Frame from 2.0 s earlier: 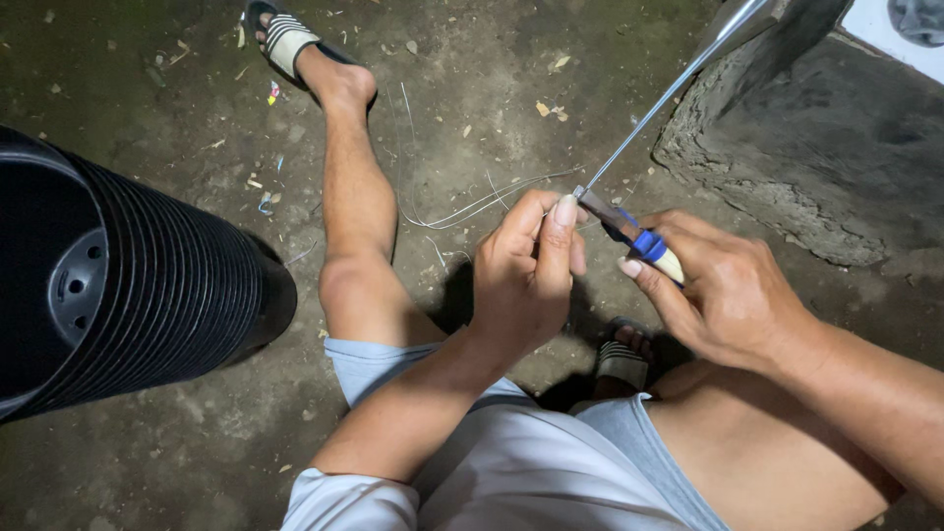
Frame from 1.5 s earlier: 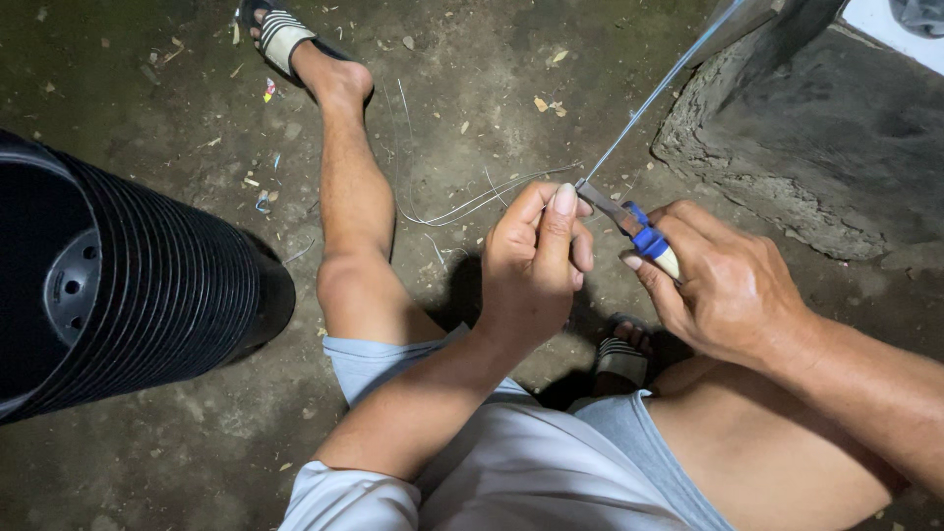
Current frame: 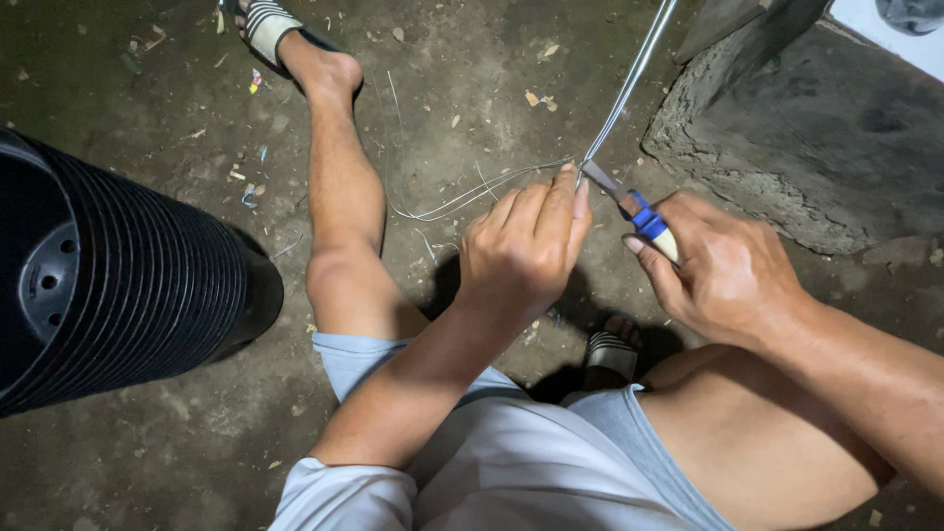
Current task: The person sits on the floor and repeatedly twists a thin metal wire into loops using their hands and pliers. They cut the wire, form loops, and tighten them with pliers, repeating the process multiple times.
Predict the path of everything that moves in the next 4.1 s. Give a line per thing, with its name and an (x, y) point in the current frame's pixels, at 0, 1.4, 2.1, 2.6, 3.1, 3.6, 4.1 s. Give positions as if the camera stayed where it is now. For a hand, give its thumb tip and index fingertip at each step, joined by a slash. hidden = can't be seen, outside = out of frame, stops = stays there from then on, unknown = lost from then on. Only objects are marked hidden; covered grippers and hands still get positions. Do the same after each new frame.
blue and cream handled pliers: (637, 211) (635, 224) (630, 228) (632, 228) (641, 216) (644, 220) (632, 224)
twisted three-strand wire hanger: (625, 91) (644, 100) (648, 97) (651, 102) (648, 101) (632, 93) (639, 83)
left hand: (583, 190)/(569, 167) (575, 190)/(578, 185) (568, 191)/(578, 193) (564, 186)/(578, 196) (556, 188)/(576, 199) (569, 200)/(569, 184) (567, 204)/(563, 184)
right hand: (635, 249)/(656, 235) (626, 260)/(624, 228) (624, 264)/(622, 236) (625, 261)/(634, 244) (635, 248)/(630, 219) (639, 254)/(636, 224) (629, 258)/(643, 245)

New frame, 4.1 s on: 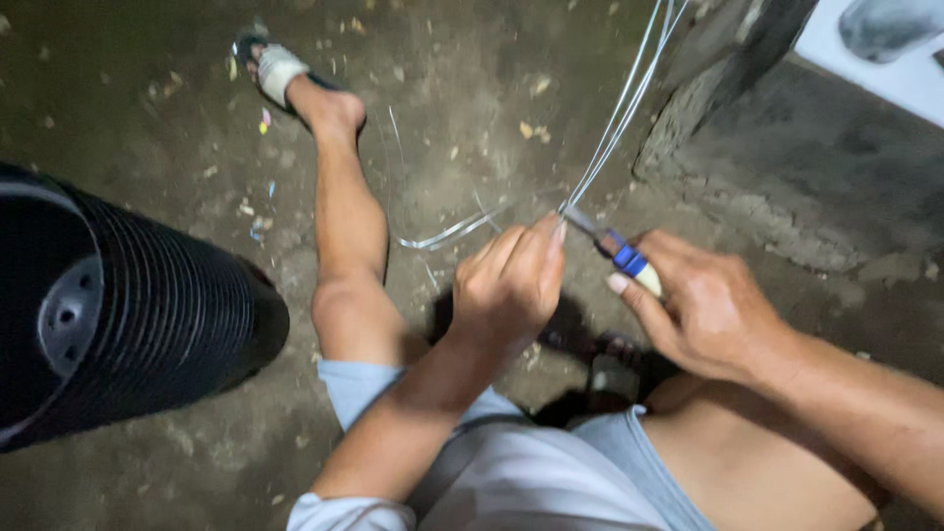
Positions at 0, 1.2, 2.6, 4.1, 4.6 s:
blue and cream handled pliers: (619, 254) (642, 185) (614, 200) (719, 227) (682, 329)
twisted three-strand wire hanger: (617, 127) (579, 74) (531, 129) (461, 211) (466, 229)
left hand: (557, 237)/(552, 219) (587, 225)/(603, 220) (574, 227)/(584, 235) (467, 252)/(463, 259) (465, 265)/(460, 266)
right hand: (619, 286)/(631, 274) (610, 236)/(617, 204) (608, 246)/(616, 222) (700, 248)/(705, 230) (683, 341)/(684, 326)

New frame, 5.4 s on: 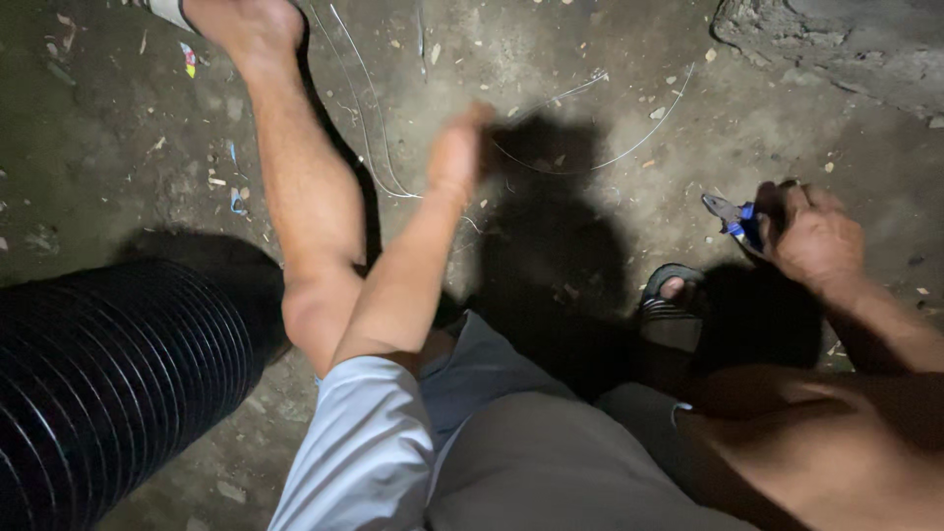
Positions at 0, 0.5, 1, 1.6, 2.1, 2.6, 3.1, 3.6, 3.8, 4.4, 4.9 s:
long thin metal wire: (404, 193) (404, 193) (404, 193) (402, 176) (401, 160) (396, 234) (516, 247) (458, 326) (450, 383) (437, 384) (462, 343)
short curved metal wire: (608, 162) (607, 147) (709, 212) (656, 254) stops
left hand: (475, 125)/(481, 108) (513, 183)/(521, 165) (570, 242)/(567, 230) (379, 187)/(369, 175) (366, 148)/(346, 139) (473, 153)/(428, 125) (450, 173)/(413, 114) (204, 199)/(174, 145) (191, 166)/(188, 91) (250, 141)/(241, 59) (502, 240)/(532, 179)
right hand: (758, 221)/(783, 196) (717, 222)/(723, 204) (708, 198)/(695, 197) (657, 201)/(664, 200) (654, 184)/(668, 170) (616, 139)/(614, 103) (645, 26)/outside (662, 114)/(623, 28) (577, 238)/(542, 177) (552, 288)/(535, 257) (535, 230)/(522, 157)

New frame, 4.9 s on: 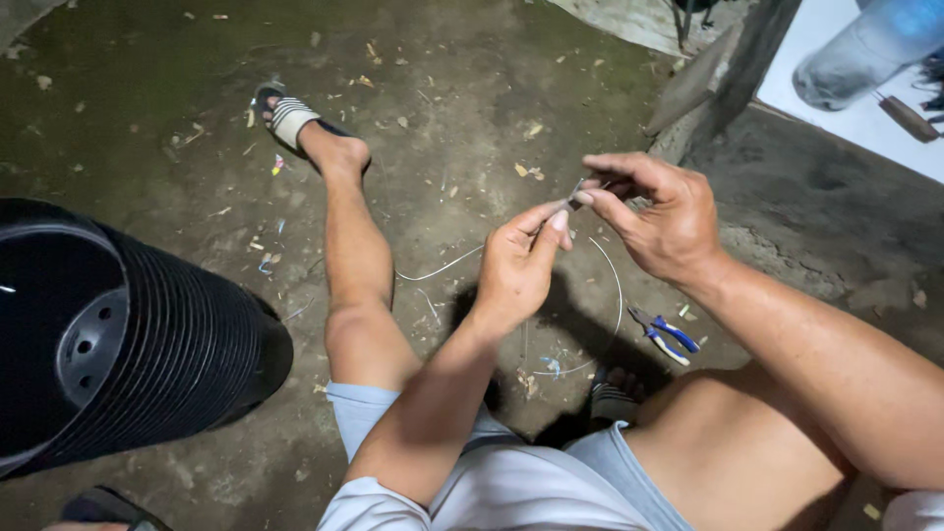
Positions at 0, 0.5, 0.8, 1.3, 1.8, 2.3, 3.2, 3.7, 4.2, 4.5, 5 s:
long thin metal wire: (558, 229) (556, 254) (570, 322) (520, 236) (485, 225) (501, 230) (515, 161) (515, 192) (486, 199) (482, 199) (500, 187)
left hand: (563, 219)/(576, 203) (568, 220)/(582, 220) (480, 178)/(497, 171) (448, 174)/(466, 166) (348, 186)/(363, 177) (330, 200)/(350, 192) (476, 199)/(441, 176) (601, 227)/(597, 216) (589, 224)/(593, 220) (590, 225)/(591, 221) (599, 228)/(598, 234)
right hand: (588, 196)/(590, 164) (580, 197)/(582, 181) (550, 257)/(544, 227) (542, 252)/(544, 246) (607, 249)/(617, 236) (658, 266)/(667, 251) (640, 210)/(641, 212) (616, 231)/(618, 226) (624, 224)/(610, 231) (618, 229)/(616, 241) (617, 231)/(610, 234)

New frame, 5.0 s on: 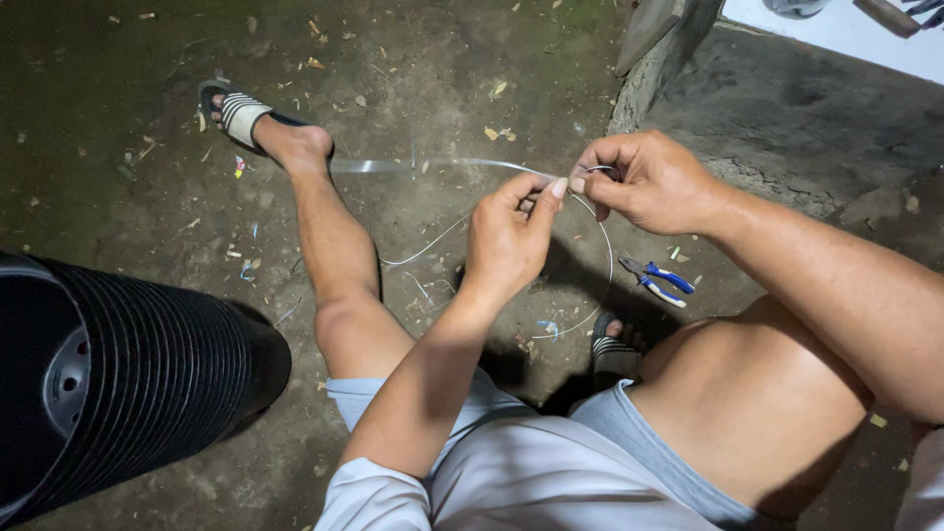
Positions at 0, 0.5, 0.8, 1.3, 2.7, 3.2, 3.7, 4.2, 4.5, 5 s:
long thin metal wire: (443, 162) (461, 117) (559, 196) (431, 119) (500, 155) (553, 222) (573, 237) (675, 199) (654, 212) hidden
left hand: (559, 187)/(560, 194) (558, 190)/(564, 206) (550, 201)/(549, 220) (554, 223)/(548, 232) (547, 246)/(554, 254) (556, 268)/(542, 214) (563, 242)/(572, 222) (511, 266)/(523, 242) (495, 280)/(502, 260) (465, 265)/(459, 240)
right hand: (580, 187)/(574, 191) (579, 200)/(583, 190) (596, 216)/(572, 203) (576, 229)/(566, 235) (575, 247)/(576, 232) (591, 257)/(590, 242) (588, 231)/(625, 236) (717, 174)/(721, 189) (720, 192)/(733, 204) (673, 198)/(704, 200)

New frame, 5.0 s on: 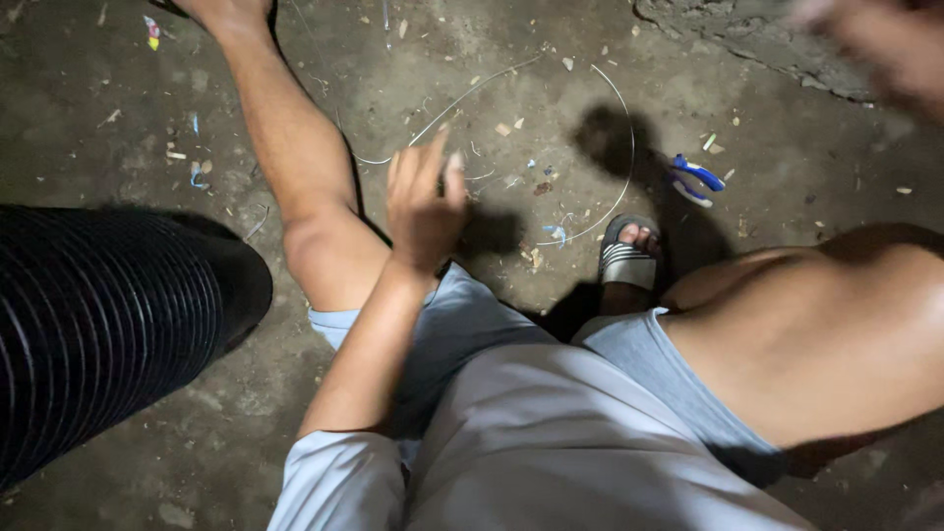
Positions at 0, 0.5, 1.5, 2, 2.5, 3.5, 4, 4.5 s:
long thin metal wire: hidden hidden (555, 115) (545, 69) (610, 23) (615, 36) (619, 62) (615, 35)
short curved metal wire: (628, 177) (628, 177) (508, 118) (537, 71) (599, 43) (618, 22) (625, 43) (621, 18)
left hand: (453, 162)/(445, 129) (541, 107)/(554, 81) (501, 108)/(505, 90) (525, 75)/(528, 54) (584, 65)/(613, 67) (548, 123)/(577, 131) (542, 132)/(571, 141) (531, 141)/(560, 148)
right hand: (748, 67)/(789, 69) (627, 46)/(618, 42) (589, 119)/(582, 115) (569, 90)/(555, 84) outside outside unknown

